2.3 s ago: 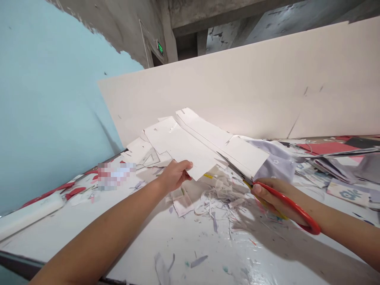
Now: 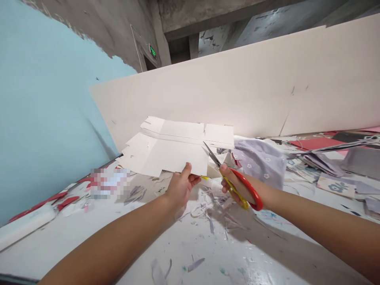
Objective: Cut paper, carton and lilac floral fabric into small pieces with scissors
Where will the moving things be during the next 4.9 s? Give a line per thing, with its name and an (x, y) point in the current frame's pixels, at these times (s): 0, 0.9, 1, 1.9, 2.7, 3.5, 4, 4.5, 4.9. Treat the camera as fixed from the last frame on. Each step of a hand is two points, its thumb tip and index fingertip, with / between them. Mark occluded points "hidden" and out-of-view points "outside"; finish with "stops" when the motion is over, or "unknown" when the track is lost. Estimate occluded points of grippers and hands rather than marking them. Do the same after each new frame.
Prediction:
red and yellow scissors: (233, 179) (217, 172) (217, 172) (213, 173) (238, 179) stops
flattened white carton: (176, 147) (166, 159) (166, 158) (166, 158) (175, 147) (175, 149) (180, 163) stops
small lilac and pink fabric piece: (180, 206) (180, 206) (180, 206) (180, 206) (180, 206) (180, 206) (180, 206) (180, 205) (187, 197)
left hand: (191, 161)/(196, 165) (195, 168)/(195, 185) (194, 168)/(194, 187) (193, 166)/(193, 185) (191, 166)/(188, 179) (181, 156)/(178, 170) unknown
right hand: (220, 165)/(222, 184) (206, 161)/(211, 178) (206, 161)/(212, 179) (202, 167)/(212, 181) unknown

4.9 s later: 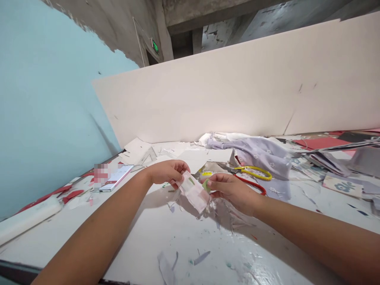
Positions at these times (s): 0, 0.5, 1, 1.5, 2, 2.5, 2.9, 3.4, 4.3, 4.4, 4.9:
small lilac and pink fabric piece: (195, 192) (201, 174) (201, 169) (202, 172) (202, 170) (203, 172) (203, 174) (201, 173) (202, 174) (202, 174) (202, 171)
small green scrap: (207, 186) (210, 178) (214, 169) (214, 170) (213, 174) (213, 176) (213, 177) hidden hidden hidden hidden
left hand: (182, 181)/(189, 174) (195, 165)/(201, 168) (206, 181)/(207, 173) (211, 181)/(210, 174) (207, 180)/(207, 171) (211, 181)/(209, 172) (212, 183)/(210, 174) (210, 183)/(210, 175) (210, 186)/(211, 178) (210, 186)/(211, 177) (208, 182)/(211, 174)
right hand: (206, 182)/(210, 186) (209, 175)/(211, 179) (215, 165)/(214, 173) (217, 168)/(219, 173) (215, 170)/(217, 176) (214, 173)/(219, 179) (213, 175)/(218, 182) (212, 178)/(210, 180) (212, 180)/(209, 184) (212, 180)/(210, 184) (212, 177)/(211, 177)

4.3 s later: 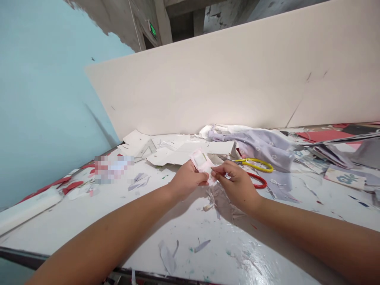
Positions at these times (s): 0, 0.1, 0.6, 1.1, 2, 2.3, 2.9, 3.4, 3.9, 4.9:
small lilac and pink fabric piece: (204, 165) (204, 165) (205, 162) (205, 162) (206, 162) (207, 163) (210, 166) (212, 169) (207, 164) (215, 166)
left hand: (212, 178)/(213, 169) (212, 178)/(213, 169) (210, 174)/(214, 165) (211, 174)/(213, 165) (212, 174)/(214, 164) (214, 175)/(216, 166) (218, 180)/(219, 168) (212, 172)/(214, 163) (201, 162)/(204, 161) (205, 166)/(212, 159)
right hand: (214, 172)/(211, 176) (214, 172)/(211, 176) (214, 169)/(213, 169) (215, 169)/(213, 168) (212, 175)/(212, 168) (215, 171)/(212, 164) (217, 173)/(216, 169) (215, 171)/(215, 169) (212, 172)/(210, 168) (213, 171)/(212, 170)

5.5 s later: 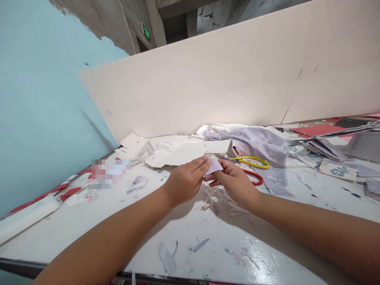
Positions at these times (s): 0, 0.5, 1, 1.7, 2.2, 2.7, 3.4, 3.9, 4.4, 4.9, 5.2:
red and yellow scissors: (243, 165) (243, 165) (243, 165) (243, 165) (243, 165) (243, 165) (263, 169) (278, 173) (261, 190) (258, 199) (258, 196)
small lilac and pink fabric piece: (213, 165) (211, 164) (207, 167) (207, 174) (209, 172) (202, 168) (197, 162) (198, 161) (200, 161) (203, 163) (205, 162)
left hand: (201, 175)/(214, 164) (201, 168)/(205, 157) (206, 168)/(204, 170) (213, 176)/(211, 177) (210, 172)/(209, 175) (203, 167)/(203, 169) (197, 162)/(196, 163) (198, 160)/(199, 162) (200, 160)/(201, 162) stops
right hand: (210, 171)/(208, 168) (212, 168)/(208, 165) (209, 166)/(208, 171) (211, 166)/(216, 176) (215, 153)/(215, 164) (252, 175)/(247, 168) (278, 175)/(275, 169) (296, 189)/(273, 178) (248, 198)/(258, 190) (252, 223)/(255, 198) (249, 215)/(256, 197)

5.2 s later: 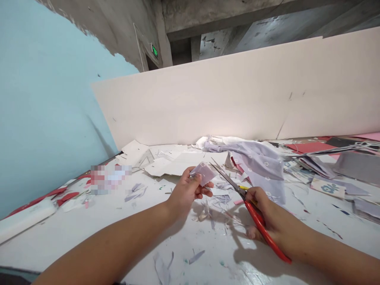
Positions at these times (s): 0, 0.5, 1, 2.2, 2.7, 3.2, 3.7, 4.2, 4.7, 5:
red and yellow scissors: (251, 207) (255, 192) (246, 196) (254, 187) (239, 186) (246, 194) (241, 198) (240, 199) (237, 197) (235, 197)
small lilac and pink fabric piece: (203, 173) (224, 199) (227, 203) (235, 197) (221, 193) (200, 169) (192, 162) stops
left hand: (201, 171)/(201, 173) (223, 195)/(224, 188) (225, 196)/(229, 192) (222, 195)/(216, 191) (229, 202)/(224, 191) (204, 173)/(201, 169) (198, 164)/(195, 162) (200, 166)/(196, 165) stops
right hand: (243, 227)/(250, 209) (245, 188)/(240, 193) (235, 202)/(234, 201) (239, 188)/(244, 197) (225, 185)/(227, 187) (237, 196)/(239, 192) (228, 198)/(237, 202) (225, 201)/(236, 203) (221, 199)/(234, 201) (220, 200)/(233, 200)

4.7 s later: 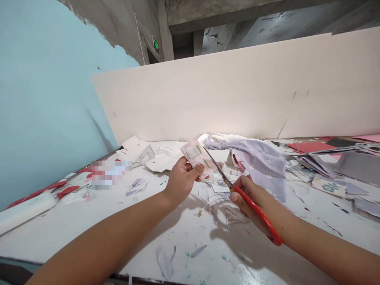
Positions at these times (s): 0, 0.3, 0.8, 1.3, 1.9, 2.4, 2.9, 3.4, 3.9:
red and yellow scissors: (240, 193) (239, 193) (237, 193) (237, 193) (237, 195) (242, 188) (248, 186) (238, 199) (236, 198)
small lilac and pink fabric piece: (198, 158) (197, 159) (196, 160) (197, 160) (197, 160) (196, 160) (198, 163) (202, 165) (202, 165)
left hand: (204, 163)/(199, 160) (205, 163)/(200, 162) (204, 163)/(200, 161) (204, 162)/(200, 161) (203, 164)/(200, 163) (200, 163)/(198, 162) (202, 166)/(200, 165) (206, 169)/(204, 168) (208, 169)/(205, 168)
right hand: (225, 195)/(237, 198) (223, 196)/(236, 197) (224, 195)/(236, 196) (225, 193)/(237, 196) (227, 194)/(239, 198) (232, 188)/(239, 182) (237, 194)/(239, 174) (227, 207)/(230, 191) (224, 204)/(230, 193)

